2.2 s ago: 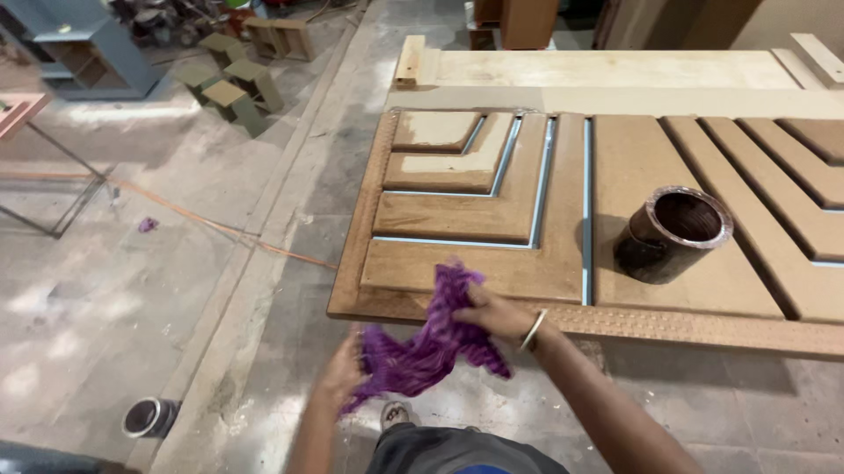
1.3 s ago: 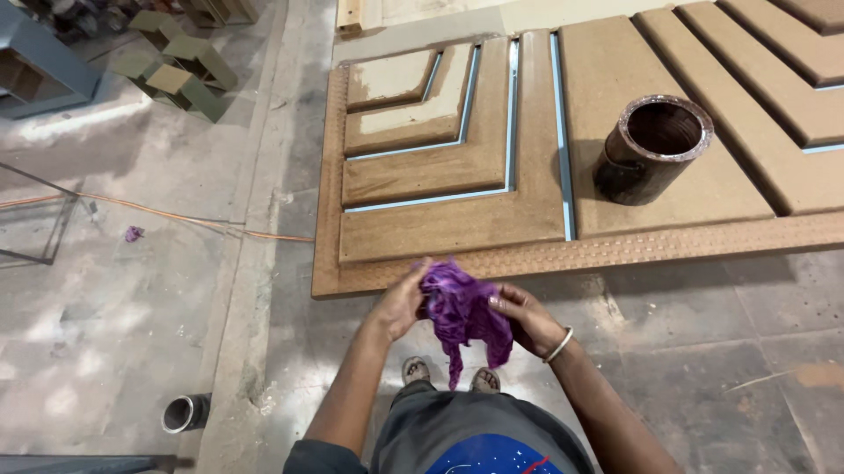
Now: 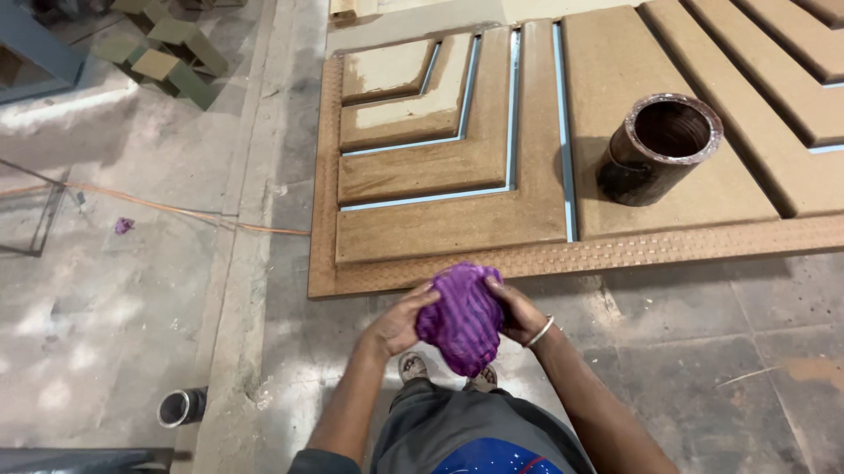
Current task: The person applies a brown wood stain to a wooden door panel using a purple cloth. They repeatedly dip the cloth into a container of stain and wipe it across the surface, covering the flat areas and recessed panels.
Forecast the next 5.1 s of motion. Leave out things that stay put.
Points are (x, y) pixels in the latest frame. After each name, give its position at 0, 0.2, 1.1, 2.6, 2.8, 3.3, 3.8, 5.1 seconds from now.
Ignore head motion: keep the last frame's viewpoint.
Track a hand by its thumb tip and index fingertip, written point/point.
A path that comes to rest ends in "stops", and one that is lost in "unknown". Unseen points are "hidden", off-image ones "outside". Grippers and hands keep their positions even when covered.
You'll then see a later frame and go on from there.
purple cloth: (463, 316) (462, 302) (466, 293) (486, 190) (519, 153) (513, 138) hidden (686, 132)
left hand: (436, 296)/(451, 281) (393, 302)/(403, 304) (422, 282)/(430, 286) (466, 209)/(461, 204) (472, 175)/(466, 165) (484, 128)/(483, 110) (487, 133)/(483, 115) (653, 135)/(633, 120)
right hand: (489, 277)/(469, 285) (468, 276)/(460, 280) (474, 271)/(466, 273) (495, 182)/(496, 178) (513, 148)/(527, 135) (514, 141)/(519, 125) (524, 55)/(529, 61) (698, 128)/(698, 123)

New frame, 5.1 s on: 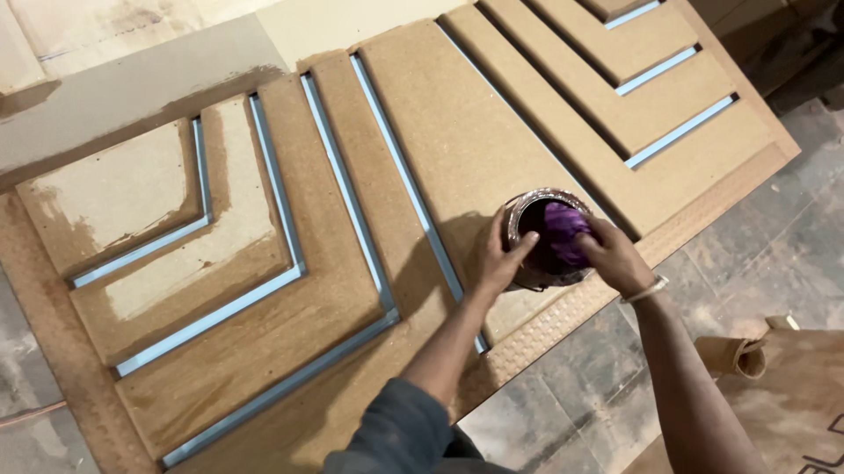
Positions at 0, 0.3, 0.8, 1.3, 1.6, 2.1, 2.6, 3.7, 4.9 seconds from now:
purple cloth: (564, 234) (521, 239) (460, 246) (439, 239) (429, 245) (293, 274) (229, 250) (233, 221) (250, 128)
brown metal stain can: (543, 241) (540, 245) (458, 246) (416, 247) (411, 249) (416, 254) stops
left hand: (532, 240)/(499, 211) (513, 247)/(503, 203) (423, 251)/(412, 207) (387, 252)/(362, 219) (384, 238)/(354, 218) (246, 298)/(232, 289) (89, 313)/(74, 298) (34, 317)/(38, 294) (83, 305)/(71, 283)
right hand: (578, 235)/(570, 218) (538, 243)/(540, 239) (470, 237)/(446, 220) (431, 231)/(437, 226) (442, 240)/(416, 218) (294, 275)/(289, 252) (230, 272)/(221, 242) (236, 233)/(219, 218) (272, 137)/(249, 129)

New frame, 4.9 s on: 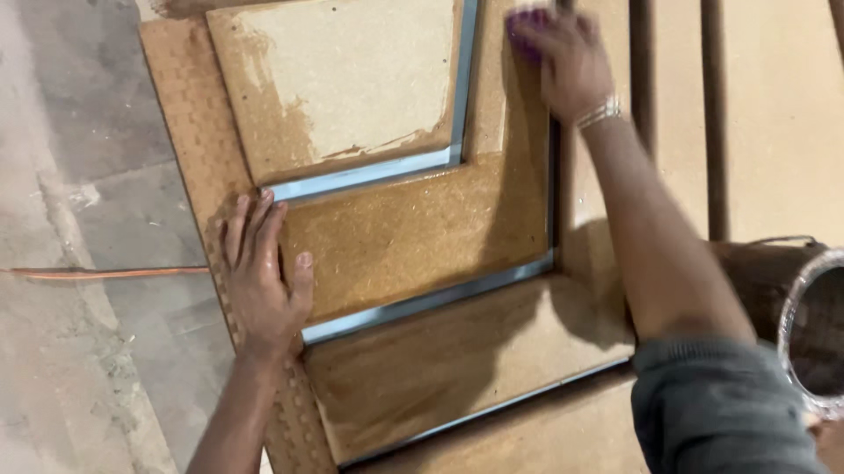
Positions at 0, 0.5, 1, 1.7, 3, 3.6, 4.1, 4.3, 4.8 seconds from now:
purple cloth: (529, 33) (519, 216) (488, 23) (523, 23) (539, 271) (712, 374) (734, 311) (740, 294) outside
left hand: (306, 249)/(281, 204) (304, 246)/(286, 206) (297, 242)/(280, 203) (296, 241)/(280, 204) (340, 401)/(320, 365) (326, 453)/(311, 422) (416, 445)/(401, 411) (445, 450)/(436, 412) (347, 467)/(350, 430)
right hand: (555, 57)/(527, 33) (542, 237)/(498, 219) (525, 52)/(496, 37) (563, 78)/(520, 46) (552, 261)/(551, 251) (730, 399)/(732, 340) (687, 265)/(680, 253) (754, 286)/(736, 258) outside

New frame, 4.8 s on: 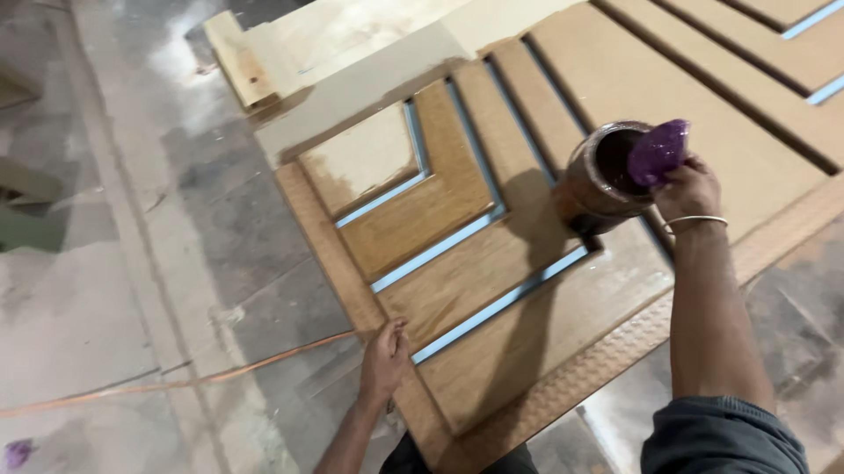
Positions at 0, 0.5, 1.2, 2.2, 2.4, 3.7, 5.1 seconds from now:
purple cloth: (658, 153) (487, 161) (356, 176) (386, 120) (359, 137) (315, 151) (446, 163)
left hand: (404, 333)/(402, 321) (361, 314)/(363, 303) (304, 170)/(304, 158) (279, 156)/(289, 146) (273, 154)/(281, 141) (270, 153)/(265, 137) (301, 159)/(309, 148)
right hand: (665, 169)/(671, 148) (501, 162)/(494, 151) (353, 196)/(351, 173) (385, 139)/(380, 118) (362, 154)/(353, 135) (311, 168)/(303, 159) (447, 183)/(441, 164)

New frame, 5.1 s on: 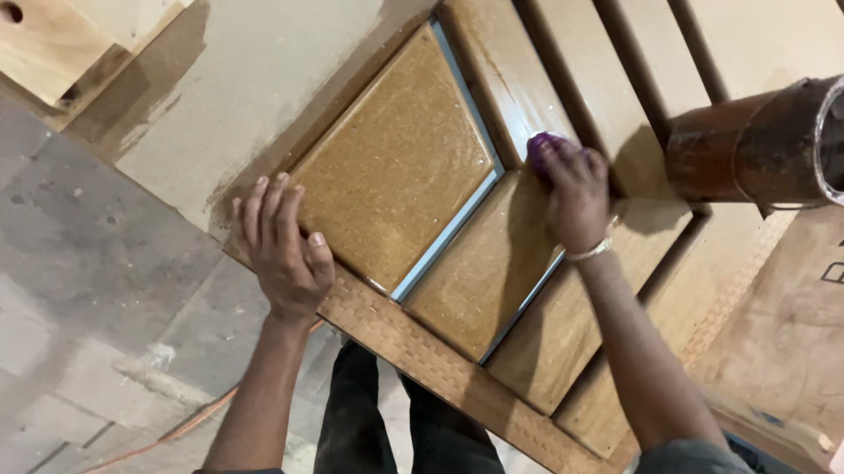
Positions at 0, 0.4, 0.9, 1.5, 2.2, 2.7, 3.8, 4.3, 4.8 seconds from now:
purple cloth: (545, 153) (484, 257) (467, 340) (473, 10) (592, 254) (520, 372) (460, 384) (281, 272) (490, 400)
left hand: (313, 232)/(301, 190) (423, 299)/(418, 259) (446, 317)/(442, 276) (451, 318)/(441, 274) (448, 314)/(440, 271) (448, 310)/(439, 268) (296, 430)/(281, 397) (277, 431)/(273, 402) (303, 402)/(308, 376)
right hand: (553, 187)/(536, 155) (513, 286)/(486, 248) (470, 361)/(465, 328) (491, 30)/(475, 13) (616, 273)/(598, 249) (522, 392)/(520, 360) (460, 411)/(452, 387) (293, 318)/(270, 279) (473, 423)/(475, 387)

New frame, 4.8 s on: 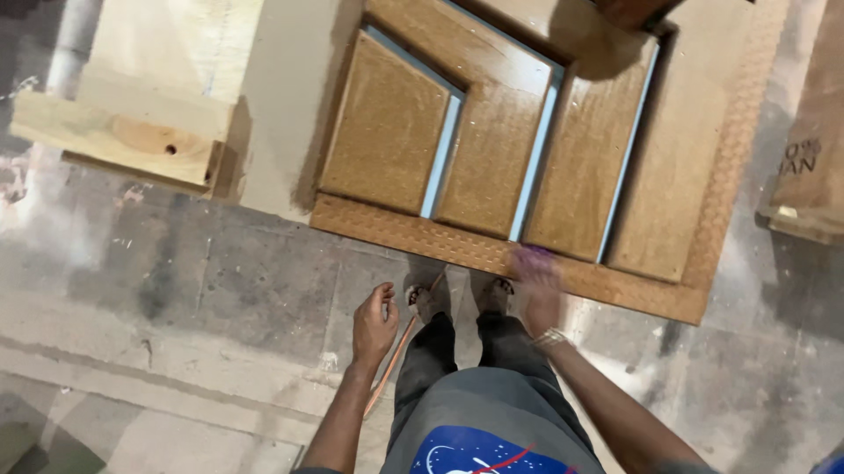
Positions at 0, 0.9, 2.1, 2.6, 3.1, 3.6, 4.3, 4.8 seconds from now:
purple cloth: (531, 261) (633, 290) (623, 202) (668, 88) hidden hidden hidden outside
brown metal stain can: (636, 13) (636, 13) outside (561, 39) (447, 147) (393, 168) (180, 140) (56, 65)
left hand: (393, 302)/(390, 286) (460, 259)/(461, 246) outside (525, 40)/outside (403, 136)/(399, 81) (349, 160)/(349, 106) (128, 116)/(132, 56) outside
right hand: (527, 283)/(514, 255) (609, 308)/(621, 282) (640, 202)/(628, 193) (666, 101)/(681, 71) (450, 142)/(451, 143) (405, 169)/(409, 173) (202, 151)/(204, 142) outside

